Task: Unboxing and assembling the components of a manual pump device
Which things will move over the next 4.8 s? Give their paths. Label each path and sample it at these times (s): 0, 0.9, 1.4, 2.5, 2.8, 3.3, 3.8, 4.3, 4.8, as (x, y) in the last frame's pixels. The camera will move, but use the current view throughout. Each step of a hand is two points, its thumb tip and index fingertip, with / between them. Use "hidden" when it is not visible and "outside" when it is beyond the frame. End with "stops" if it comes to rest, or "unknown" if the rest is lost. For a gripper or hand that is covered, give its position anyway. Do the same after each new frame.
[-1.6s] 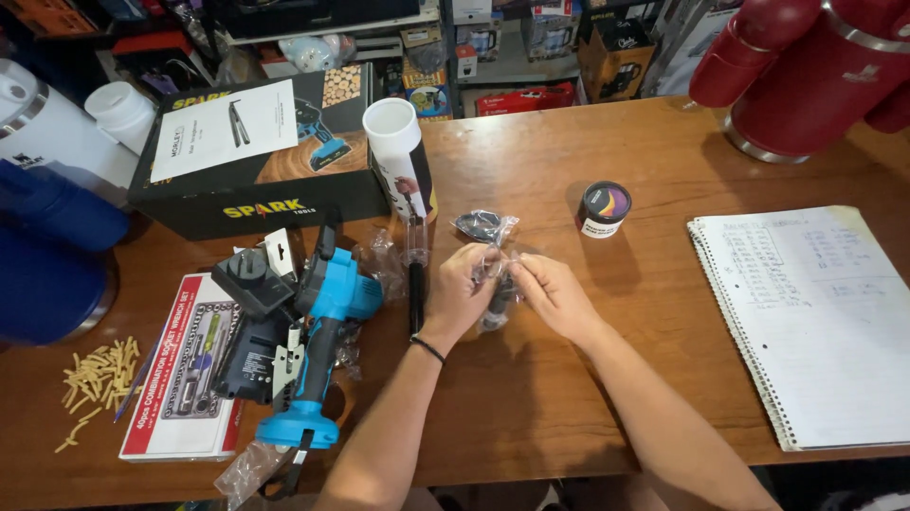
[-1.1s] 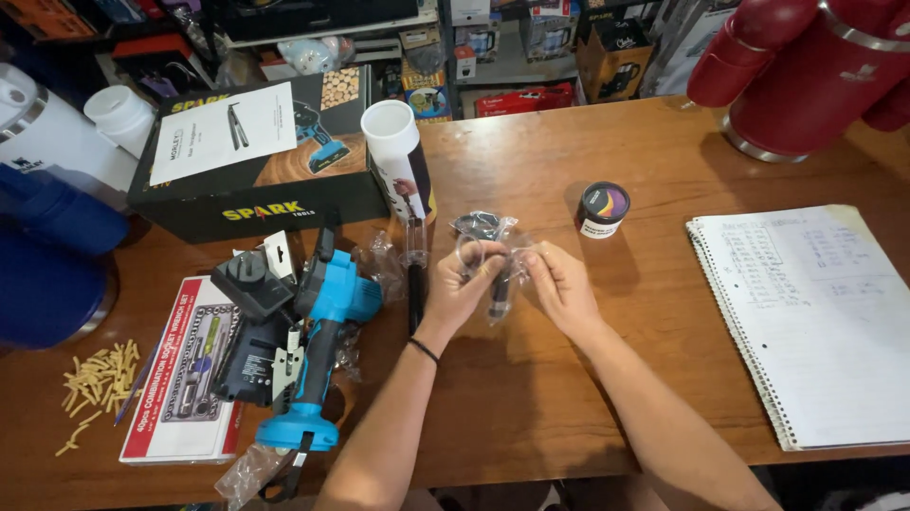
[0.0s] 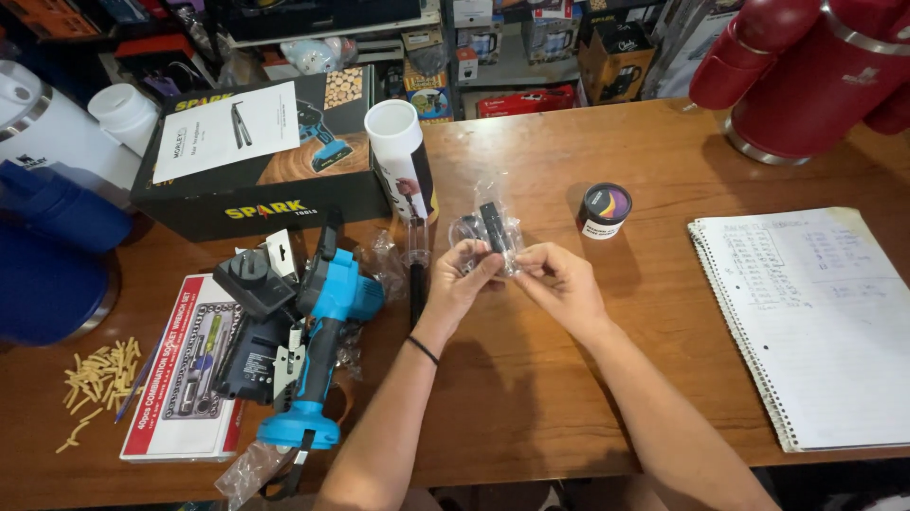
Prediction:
black cylindrical vacuum pump stopper: (496, 236) (497, 257) (490, 257) (529, 238) (574, 232) (541, 254) (541, 258) (519, 251) (517, 253)
clear pourer spout with black stem: (465, 244) (469, 251) (430, 246) (410, 241) (456, 248) (460, 261) (493, 267) (475, 256) (461, 251)
small clear plastic sleeve: (495, 227) (498, 256) (481, 263) (484, 247) (509, 270) (482, 310) stops
left hand: (502, 257)/(495, 252) (500, 259)/(487, 279) (463, 254)/(452, 262) (455, 251)/(449, 263) (482, 270)/(463, 278) (500, 259)/(481, 274) (525, 289)/(522, 258) (503, 266)/(496, 237) (488, 257)/(488, 242)
right hand: (515, 276)/(517, 263) (532, 268)/(524, 257) (524, 266)/(513, 258) (558, 235)/(546, 223) (594, 216)/(570, 224) (567, 228)/(546, 234) (571, 230)/(550, 231) (554, 241)/(541, 240) (530, 263)/(519, 244)

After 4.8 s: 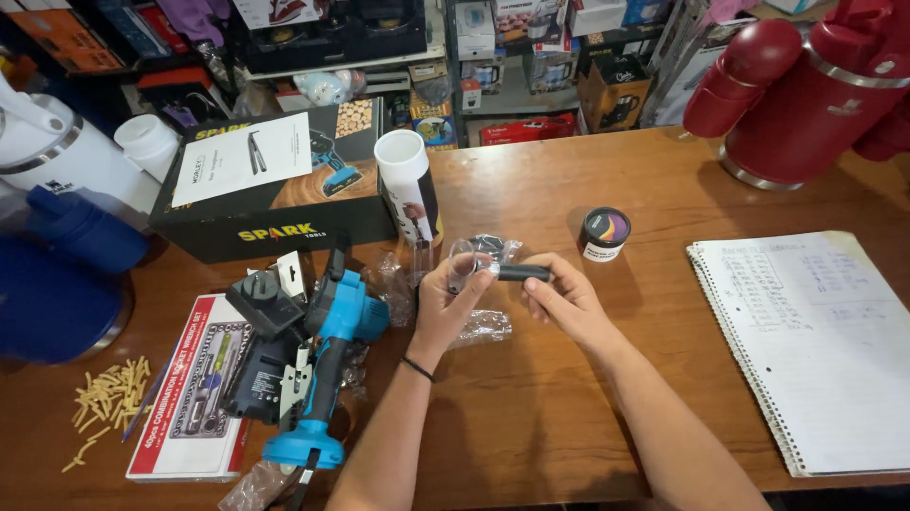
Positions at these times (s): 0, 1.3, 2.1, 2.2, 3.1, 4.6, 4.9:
black cylindrical vacuum pump stopper: (518, 273) (517, 277) (519, 277) (519, 274) (542, 263) (539, 274) (523, 281)
clear pourer spout with black stem: (464, 270) (460, 268) (451, 257) (452, 257) (458, 260) (452, 254) (467, 259)
left hand: (489, 275)/(489, 261) (471, 264)/(482, 263) (445, 254)/(465, 255) (451, 255)/(465, 253) (479, 266)/(466, 252) (471, 257)/(462, 249) (494, 275)/(477, 256)
right hand: (531, 282)/(520, 264) (529, 283)/(522, 265) (528, 283)/(522, 264) (528, 281)/(523, 261) (545, 269)/(543, 239) (522, 284)/(542, 239) (507, 294)/(510, 253)

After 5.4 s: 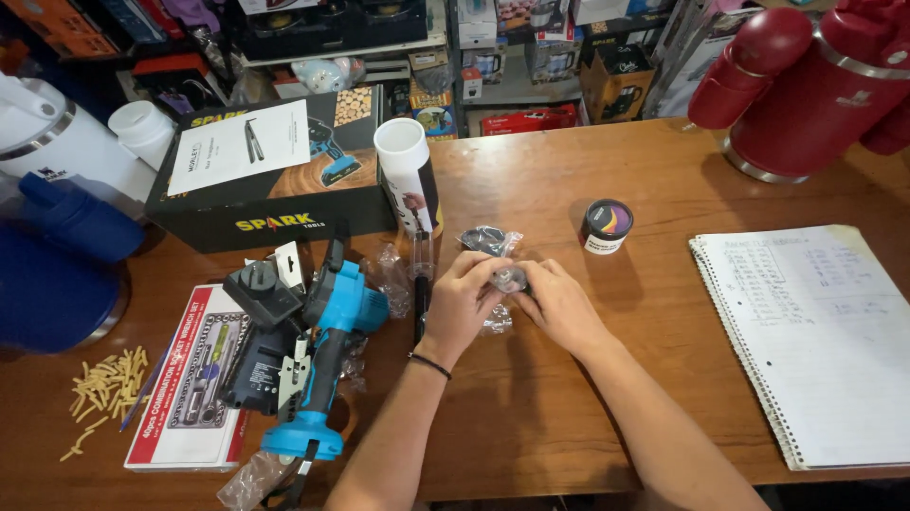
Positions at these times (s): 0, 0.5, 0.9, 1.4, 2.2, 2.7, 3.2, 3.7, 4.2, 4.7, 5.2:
black cylindrical vacuum pump stopper: (523, 284) (523, 288) (521, 288) (521, 279) (523, 284) (526, 281) (522, 265) (508, 255) (512, 260) (510, 263) (517, 267)
clear pourer spout with black stem: (505, 278) (511, 286) (508, 287) (477, 250) (472, 250) (468, 247) (486, 278) (463, 274) (465, 278) (466, 281) (471, 285)
left hand: (512, 285)/(512, 262) (507, 282)/(516, 265) (517, 288)/(519, 271) (503, 267)/(486, 254) (500, 268)/(484, 254) (495, 266)/(480, 253) (518, 295)/(499, 291) (497, 264)/(477, 272) (500, 266)/(479, 277) (501, 269)/(477, 279) (507, 273)/(483, 283)
right hand: (514, 298)/(512, 266) (516, 300)/(513, 271) (517, 302)/(515, 277) (510, 288)/(510, 256) (513, 296)/(520, 265) (523, 296)/(533, 265) (524, 272)/(526, 248) (551, 251)/(537, 242) (538, 271)/(539, 241) (546, 257)/(542, 229) (530, 272)/(527, 257)

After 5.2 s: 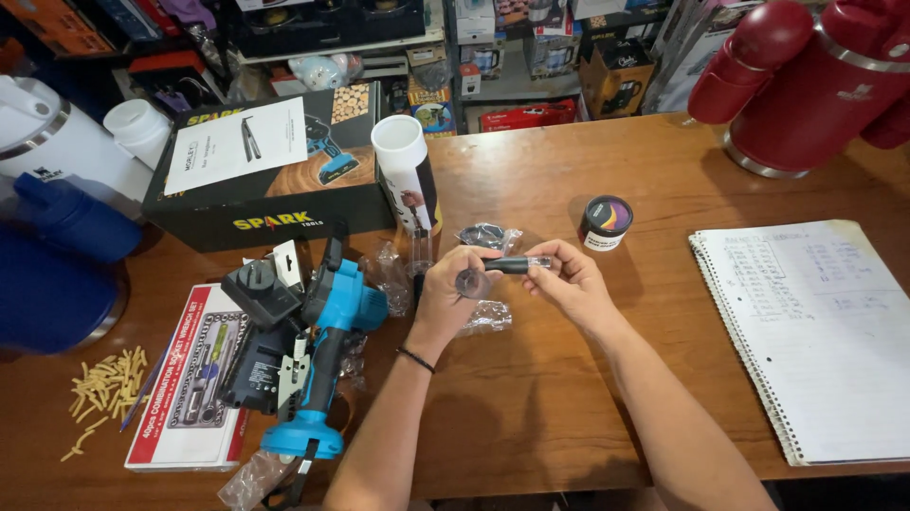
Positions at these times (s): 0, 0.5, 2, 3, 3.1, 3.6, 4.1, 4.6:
black cylindrical vacuum pump stopper: (518, 264) (511, 265) (500, 258) (477, 244) stops
clear pourer spout with black stem: (471, 282) (460, 272) (444, 277) (402, 263) (405, 261) (401, 259) stops
left hand: (508, 270)/(483, 281) (502, 267)/(476, 277) (502, 263)/(464, 283) (449, 238)/(423, 266) (454, 239)/(428, 266) (449, 237)/(427, 262) (442, 233)/(424, 260) (442, 233)/(423, 260)
right hand: (530, 269)/(527, 254) (529, 280)/(529, 254) (531, 260)/(517, 246) (535, 264)/(535, 240) stops

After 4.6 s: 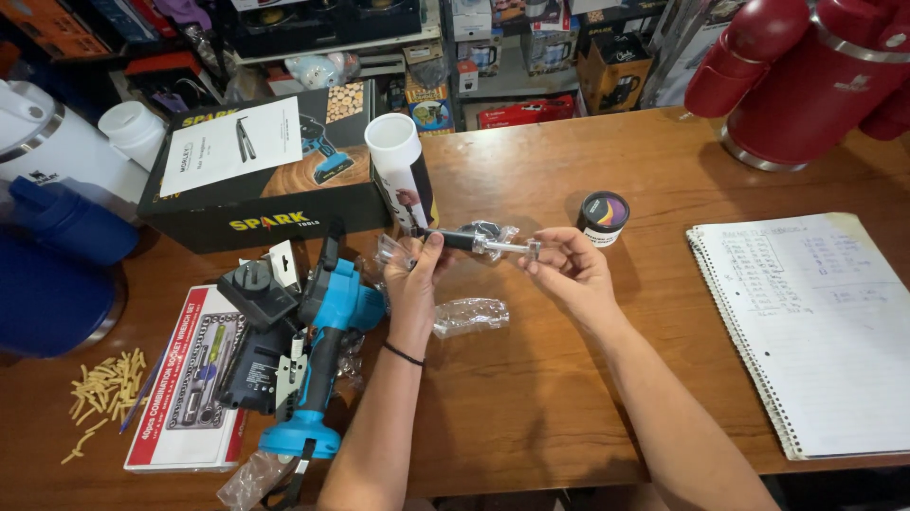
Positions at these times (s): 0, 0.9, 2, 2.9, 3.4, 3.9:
black cylindrical vacuum pump stopper: (473, 241) (489, 253) (490, 252) (491, 247) (486, 242) (480, 247)
clear pourer spout with black stem: (395, 253) (423, 262) (427, 267) (419, 262) (399, 258) (400, 253)
left hand: (437, 232)/(418, 259) (459, 243)/(442, 268) (468, 250)/(447, 276) (468, 247)/(442, 267) (447, 240)/(426, 262) (441, 233)/(426, 263)
right hand: (527, 268)/(537, 235) (521, 277)/(529, 249) (523, 276)/(531, 248) (542, 254)/(545, 238) (544, 251)/(549, 233) (540, 263)/(546, 240)

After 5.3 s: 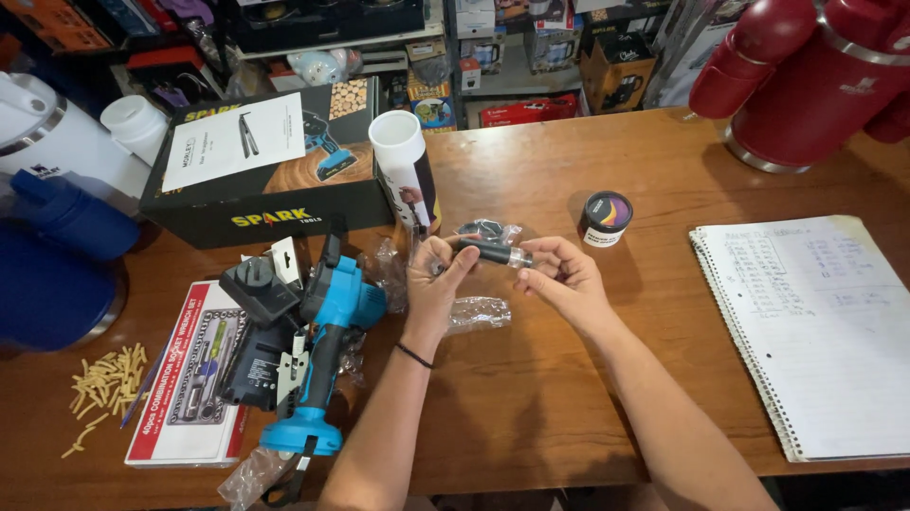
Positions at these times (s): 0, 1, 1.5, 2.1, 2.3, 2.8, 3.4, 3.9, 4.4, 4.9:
black cylindrical vacuum pump stopper: (495, 253) (507, 268) (528, 259) (530, 255) (528, 254) (530, 251) (561, 233) (557, 234) (557, 234) (550, 238)
clear pourer spout with black stem: (428, 264) (467, 290) (491, 276) (495, 298) stops
long black air-pump wine opener with clear end: (419, 241) (419, 241) (419, 241) (419, 241) (423, 259) (420, 243) (471, 262) (465, 266) (465, 269) (457, 275)
left hand: (476, 245)/(451, 267) (518, 273)/(482, 292) (498, 284)/(471, 279) (438, 262)/(405, 245) (441, 267)/(406, 255) (439, 233)/(397, 207) (486, 270)/(478, 232) (486, 274)/(476, 233) (486, 276)/(482, 234) (488, 281)/(485, 237)
right hand: (520, 273)/(524, 244) (511, 285)/(503, 253) (526, 264)/(522, 242) (525, 261)/(524, 239) (526, 261)/(524, 238) (525, 262)/(527, 235) (562, 237)/(564, 216) (565, 239)/(560, 220) (566, 237)/(555, 225) (560, 239)/(546, 230)

